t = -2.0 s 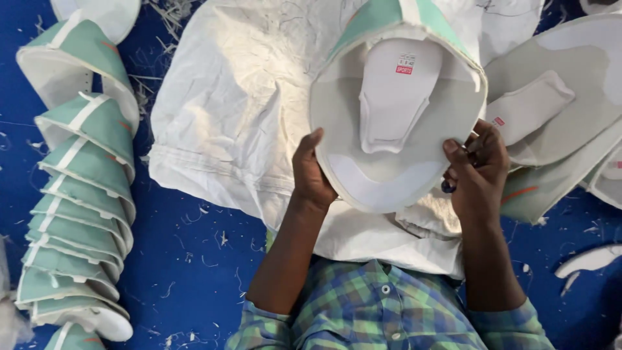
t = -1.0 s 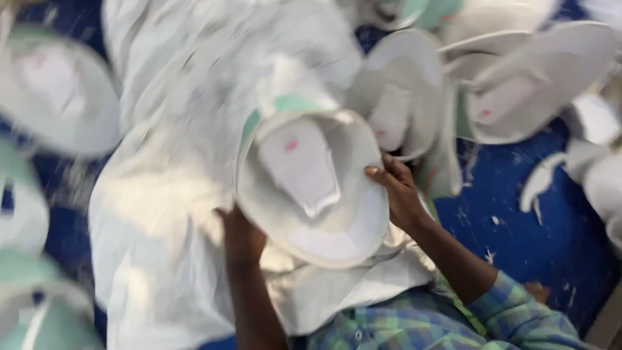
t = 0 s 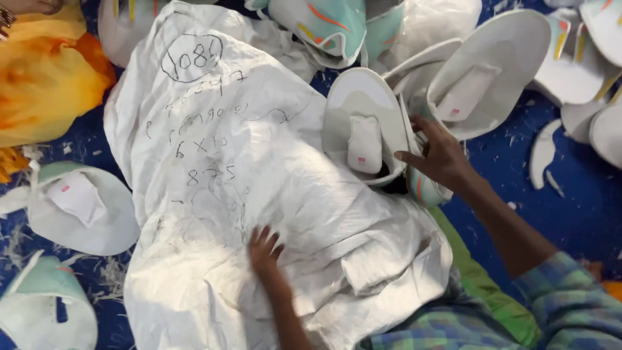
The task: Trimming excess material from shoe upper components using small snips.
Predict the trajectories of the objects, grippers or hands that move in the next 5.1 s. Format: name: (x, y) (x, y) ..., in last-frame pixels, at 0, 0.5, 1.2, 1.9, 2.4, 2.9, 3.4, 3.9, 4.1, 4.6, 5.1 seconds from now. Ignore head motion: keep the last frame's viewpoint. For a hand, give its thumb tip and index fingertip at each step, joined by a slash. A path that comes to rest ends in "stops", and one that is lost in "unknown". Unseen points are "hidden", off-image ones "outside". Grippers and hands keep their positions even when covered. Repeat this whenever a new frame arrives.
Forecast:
mint and white shoe upper: (364, 126) (396, 105) (272, 262) (293, 247) (300, 207) (262, 219) (284, 221) (293, 229) (296, 229) (295, 227) (304, 234)
mint and white shoe upper: (423, 175) (453, 127) (347, 159) stops
small dark metal snips: hidden hidden hidden hidden hidden (307, 196) (292, 183) (258, 224) (265, 223) (262, 225) (257, 230)
left hand: (260, 245)/(256, 227) (402, 175)/(395, 171) (276, 276)/(266, 274) (247, 298)/(244, 298) (256, 271)/(257, 259) (229, 271)/(221, 268) (263, 210)/(255, 213) (239, 222)/(245, 223) (241, 224)/(247, 223) (238, 226)/(244, 227) (241, 232)/(247, 233)
right hand: (401, 155)/(413, 118) (461, 118)/(463, 101) (305, 215)/(294, 197) (317, 214)/(310, 210) (313, 173)/(302, 170) (279, 195)/(273, 178) (283, 202)/(272, 184) (267, 225)/(259, 217) (271, 220)/(265, 218) (267, 227)/(260, 220) (262, 232)/(262, 227)

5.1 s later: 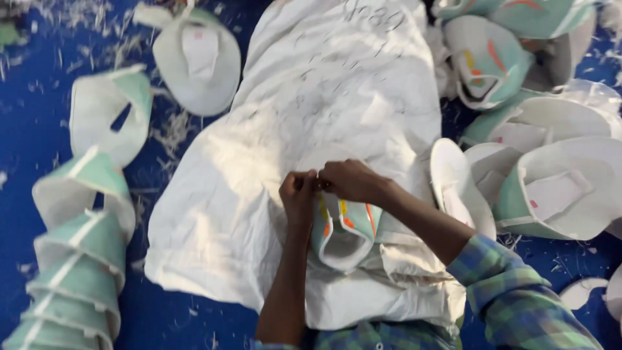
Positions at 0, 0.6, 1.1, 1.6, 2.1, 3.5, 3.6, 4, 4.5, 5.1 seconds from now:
mint and white shoe upper: (345, 219) (341, 205) (340, 207) (338, 192) (362, 239) (377, 145) (362, 153) (357, 133) (317, 120) (331, 153)
small dark metal snips: (323, 183) (387, 161) (398, 177) (386, 190) (372, 205) (424, 194) (408, 196) (394, 194) (408, 189) (425, 183)
left hand: (313, 172)/(312, 178) (296, 167)/(269, 144) (299, 159)/(297, 157) (297, 164)/(275, 142) (368, 213)/(361, 212) (343, 219)/(317, 190) (372, 233)/(348, 194) (365, 215)/(325, 175) (344, 204)/(305, 170) (327, 209)/(299, 176)
right hand: (326, 187)/(327, 184) (374, 170)/(377, 145) (382, 180)/(377, 170) (391, 178)/(385, 183) (374, 207)/(370, 207) (439, 154)/(435, 165) (416, 155)/(410, 168) (411, 153)/(404, 167) (409, 179)/(406, 173) (401, 169)/(405, 169)

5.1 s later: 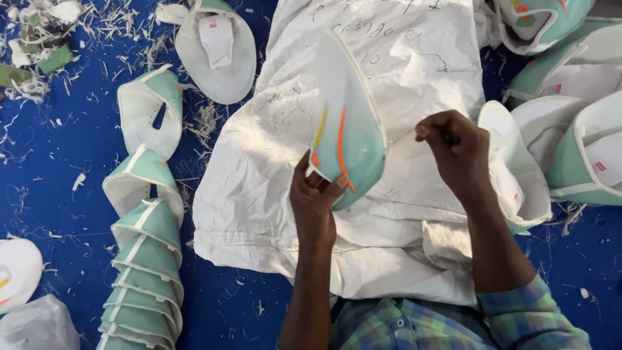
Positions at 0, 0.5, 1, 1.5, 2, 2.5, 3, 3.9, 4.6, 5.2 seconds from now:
mint and white shoe upper: (345, 122) (339, 146) (379, 173) (383, 181) (374, 174) (397, 124) (351, 137) (351, 161) (341, 172) (343, 185)
small dark metal snips: (450, 139) (408, 167) (438, 137) (400, 166) (407, 180) (444, 135) (418, 153) (425, 173) (465, 150) (439, 166)
left hand: (345, 181)/(314, 151) (344, 176)/(328, 149) (380, 157)/(375, 154) (382, 152)/(373, 155) (353, 146)/(355, 150) (362, 192)/(326, 145) (339, 167)/(311, 139) (348, 176)/(278, 140) (325, 169)/(273, 148) (324, 173)/(292, 156)
right hand: (422, 127)/(427, 126) (379, 171)/(380, 167) (412, 146)/(423, 114) (382, 171)/(381, 158) (391, 203)/(388, 174) (425, 117)/(422, 120) (386, 159)/(385, 138) (420, 139)/(404, 140) (446, 130)/(447, 131) (415, 158)/(418, 157)

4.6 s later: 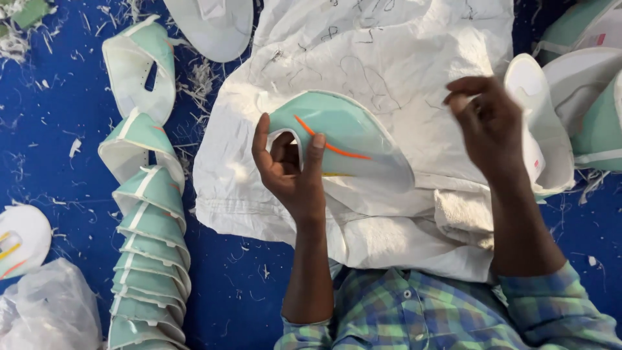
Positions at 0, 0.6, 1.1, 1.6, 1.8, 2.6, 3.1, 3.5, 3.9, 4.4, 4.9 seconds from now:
mint and white shoe upper: (342, 141) (344, 155) (345, 150) (349, 147) (348, 148) (337, 136) (326, 134) (362, 144) (360, 160) stops
small dark metal snips: (483, 112) (451, 131) hidden hidden hidden (443, 150) (443, 161) (424, 151) (408, 143) (385, 131) (356, 146)
left hand: (324, 138)/(266, 116) (324, 142)/(287, 123) (329, 150)/(295, 129) (346, 156)/(312, 132) (351, 160)/(318, 137) (294, 134)/(253, 114) (264, 140)/(233, 127) (306, 132)/(282, 106) (339, 146)/(319, 128) (350, 150)/(341, 144) (350, 147)/(338, 155)
right hand: (463, 89)/(464, 90) (425, 121)/(428, 120) (405, 151)/(392, 129) (395, 153)/(385, 143) (395, 153)/(391, 148) (414, 157)/(419, 148) (417, 176)/(413, 145) (408, 146)/(411, 131) (406, 164)/(411, 155) (378, 150)/(384, 108) (372, 153)/(357, 144)

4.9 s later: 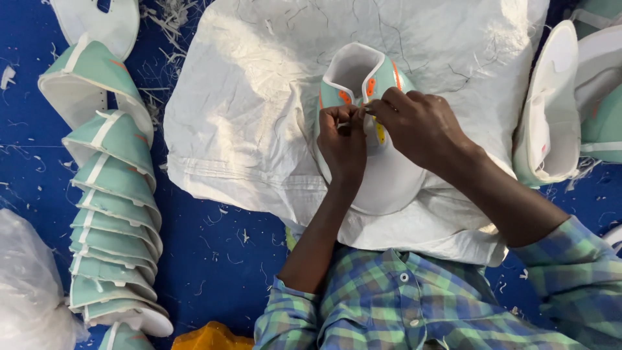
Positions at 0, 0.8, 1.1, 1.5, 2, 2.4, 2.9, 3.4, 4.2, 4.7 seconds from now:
mint and white shoe upper: (372, 131) (389, 121) (384, 98) (371, 120) (372, 127) (373, 131) (373, 133) (376, 130) (379, 127) (402, 98)
small dark metal snips: (372, 110) (527, 70) (482, 92) (441, 112) (396, 134) (382, 152) (384, 153) (381, 149) hidden hidden
left hand: (364, 110)/(348, 117) (385, 109)/(370, 115) (325, 105)/(321, 100) (301, 128)/(297, 113) (377, 153)/(373, 137) (372, 149)/(371, 146) (374, 158)/(372, 153) (351, 163)/(350, 151) (284, 121)/(286, 116) (372, 153)/(297, 107)
right hand: (390, 120)/(374, 107) (486, 75)/(514, 44) (451, 110)/(460, 64) (413, 104)/(422, 80) (396, 142)/(394, 115) (393, 162)/(391, 154) (394, 162)/(387, 154) (383, 159)/(382, 144) (412, 130)/(434, 92) (474, 86)/(483, 69)

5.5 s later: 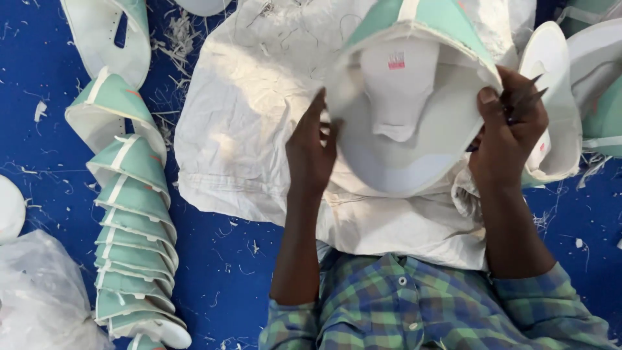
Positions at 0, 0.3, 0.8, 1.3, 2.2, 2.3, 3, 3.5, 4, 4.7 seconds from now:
mint and white shoe upper: (408, 92) (399, 103) (380, 123) (384, 135) (360, 144) (357, 140) (355, 160) (351, 161) (335, 151) (345, 154)
small dark metal snips: (515, 102) (508, 101) (466, 116) (493, 103) (506, 105) (528, 101) (466, 121) (428, 134) hidden hidden
left hand: (333, 119)/(306, 90) (318, 111)/(284, 84) (336, 113)/(327, 110) (257, 121)/(223, 94) (298, 129)/(309, 96) (293, 130)/(302, 97) (283, 149)/(299, 108) (270, 150)/(296, 112) (255, 151)/(281, 115) (265, 146)/(295, 115)
right hand: (484, 93)/(495, 73) (472, 97)/(478, 82) (440, 115)/(443, 97) (456, 107)/(456, 92) (470, 94)/(479, 90) (504, 81)/(502, 79) (423, 120)/(425, 116) (406, 130)/(396, 111) (473, 106)/(476, 106) (406, 133)/(406, 121)

